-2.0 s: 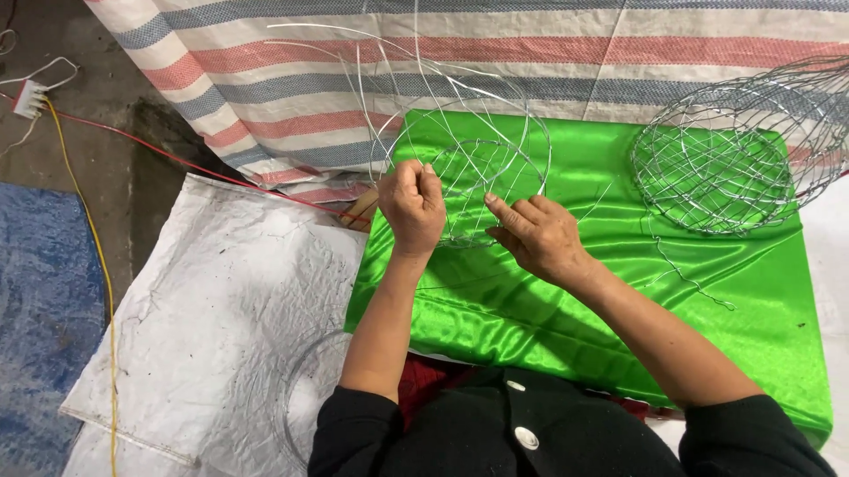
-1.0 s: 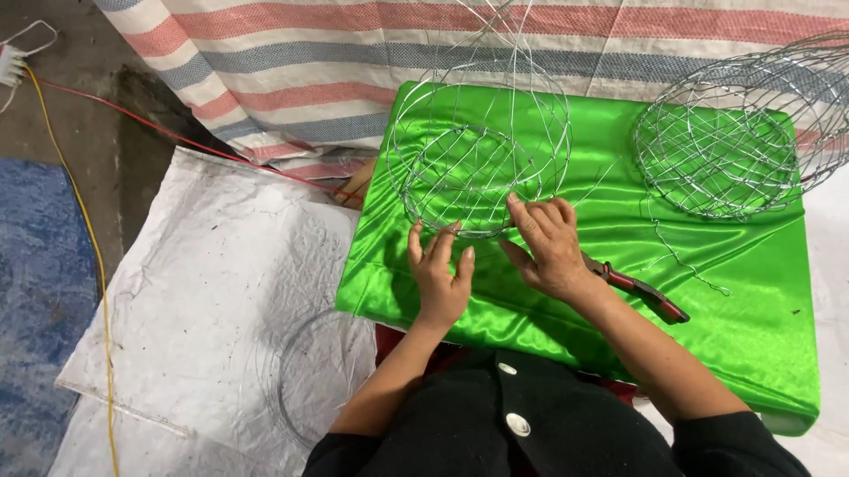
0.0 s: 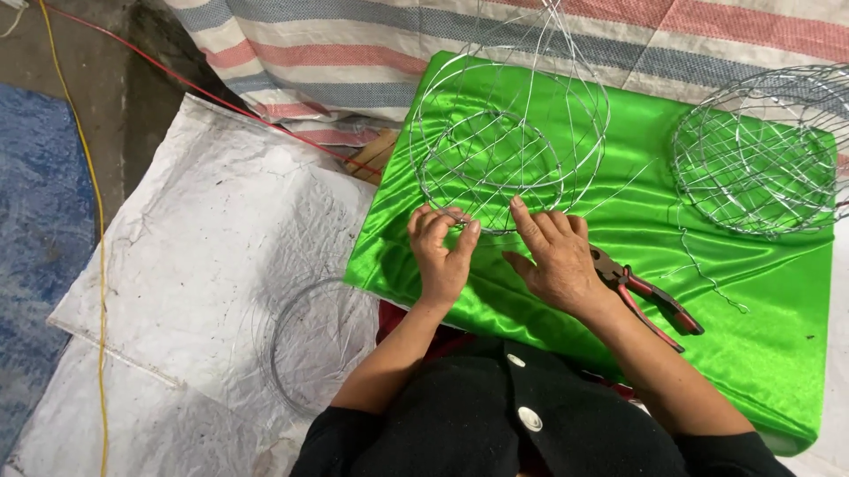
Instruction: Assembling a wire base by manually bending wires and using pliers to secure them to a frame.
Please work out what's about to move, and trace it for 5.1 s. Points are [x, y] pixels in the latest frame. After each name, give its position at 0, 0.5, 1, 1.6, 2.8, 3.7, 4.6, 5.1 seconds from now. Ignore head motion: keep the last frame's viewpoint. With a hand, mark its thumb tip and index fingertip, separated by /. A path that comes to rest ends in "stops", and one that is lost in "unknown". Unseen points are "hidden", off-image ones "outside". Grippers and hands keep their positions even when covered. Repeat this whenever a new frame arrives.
unfinished wire basket frame with round mesh base: [496, 159] [498, 161] [506, 161] [509, 162] [511, 166] [496, 164] [505, 169] [508, 192]
left hand: [477, 222]/[465, 225] [476, 179]/[427, 132] [470, 168]/[432, 128] [476, 181]/[439, 128] [466, 151]/[429, 99] [432, 147]/[410, 111] [415, 120]/[411, 84] [443, 154]/[433, 117]
right hand: [507, 251]/[513, 197] [513, 265]/[523, 205] [514, 264]/[518, 207] [515, 269]/[528, 210] [581, 164]/[622, 102] [550, 158]/[589, 93] [584, 227]/[650, 103] [584, 231]/[600, 166]

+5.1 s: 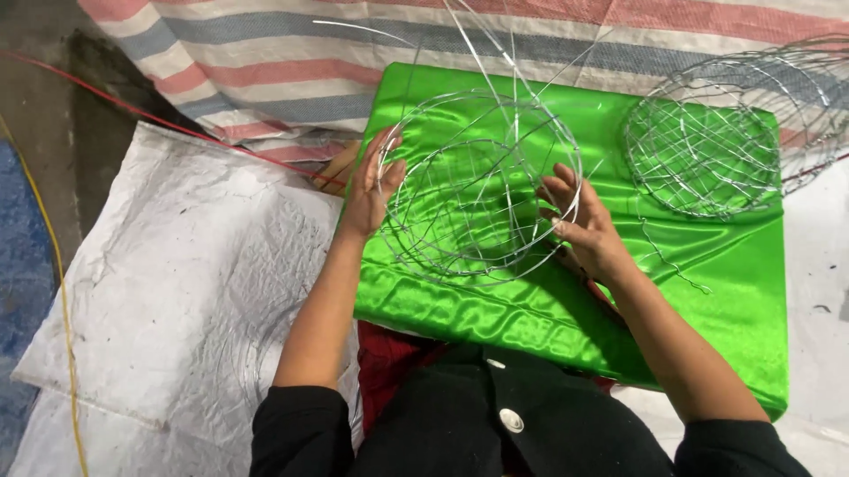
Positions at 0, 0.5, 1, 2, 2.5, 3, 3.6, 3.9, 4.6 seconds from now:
unfinished wire basket frame with round mesh base: [471, 196] [473, 200] [474, 199] [482, 179] [474, 162] [473, 159] [478, 162] [477, 166] [470, 170]
left hand: [404, 163]/[391, 128] [407, 200]/[384, 121] [359, 171]/[357, 171] [382, 112]/[368, 97] [382, 145]/[383, 131] [384, 151]/[377, 129] [419, 159]/[400, 113] [411, 148]/[393, 111] [386, 135]/[372, 114]
right hand: [547, 228]/[557, 164] [540, 228]/[556, 177] [581, 177]/[573, 189] [599, 160]/[587, 174] [570, 156]/[555, 159] [558, 150]/[548, 156] [554, 158]/[551, 155] [547, 168]/[553, 161] [525, 204]/[537, 162]

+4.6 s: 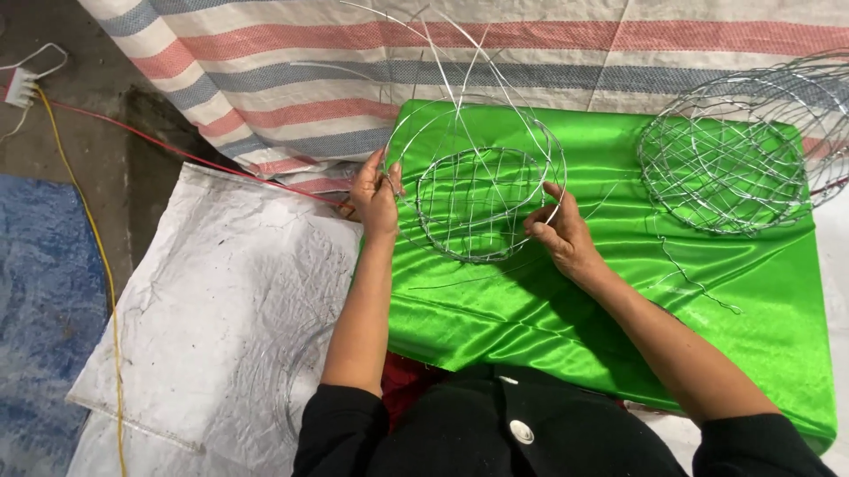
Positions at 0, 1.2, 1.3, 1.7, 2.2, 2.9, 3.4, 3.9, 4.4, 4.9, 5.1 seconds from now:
left hand: [397, 165]/[384, 146] [402, 165]/[396, 155] [405, 167]/[400, 154] [413, 171]/[400, 153] [402, 184]/[381, 158] [399, 182]/[405, 189] [399, 177]/[405, 188] [403, 185]/[408, 190] [398, 191]/[402, 188] [405, 186]/[411, 190] [416, 187]/[419, 191]
right hand: [534, 224]/[545, 181] [530, 233]/[543, 189] [532, 234]/[544, 187] [535, 233]/[546, 186] [538, 230]/[547, 186] [535, 228]/[541, 187] [533, 226]/[539, 190] [556, 218]/[558, 183] [580, 153]/[571, 125] [588, 136]/[599, 109] [558, 179]/[551, 174]

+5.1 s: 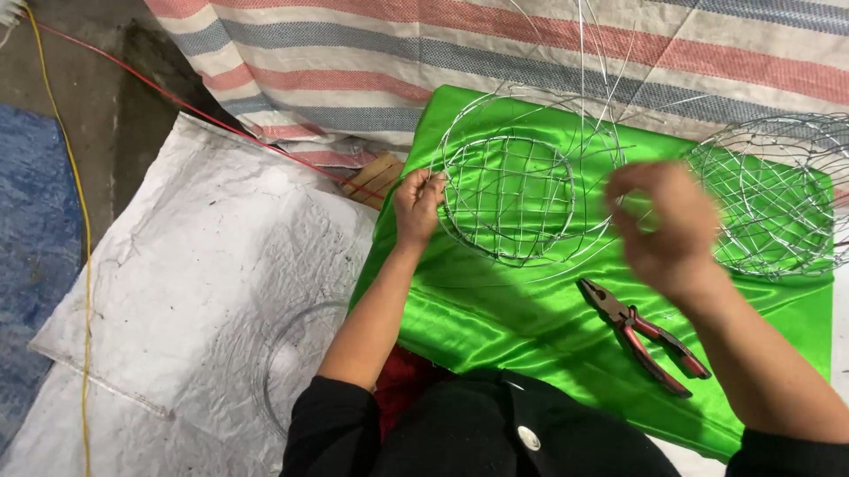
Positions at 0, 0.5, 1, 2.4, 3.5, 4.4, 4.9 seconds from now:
left hand: [440, 178]/[442, 183] [456, 183]/[449, 164] [472, 147]/[465, 160] [485, 168]/[465, 144] [476, 153]/[475, 173] [492, 147]/[494, 118] [483, 147]/[489, 146]
right hand: [612, 197]/[609, 190] [495, 215]/[502, 185] [492, 223]/[493, 183] [500, 240]/[500, 218] [487, 230]/[493, 190] [551, 210]/[558, 177] [554, 206]/[553, 160]

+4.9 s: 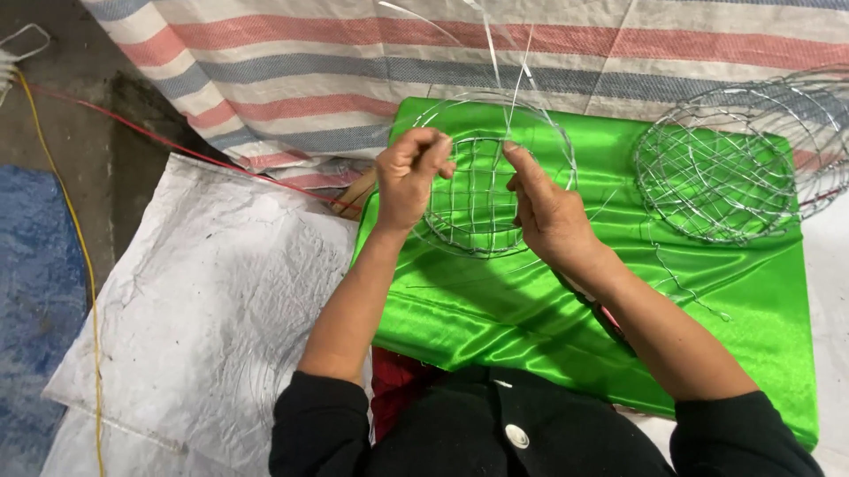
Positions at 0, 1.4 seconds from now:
left hand: [445, 143]/[451, 142] [469, 132]/[459, 132]

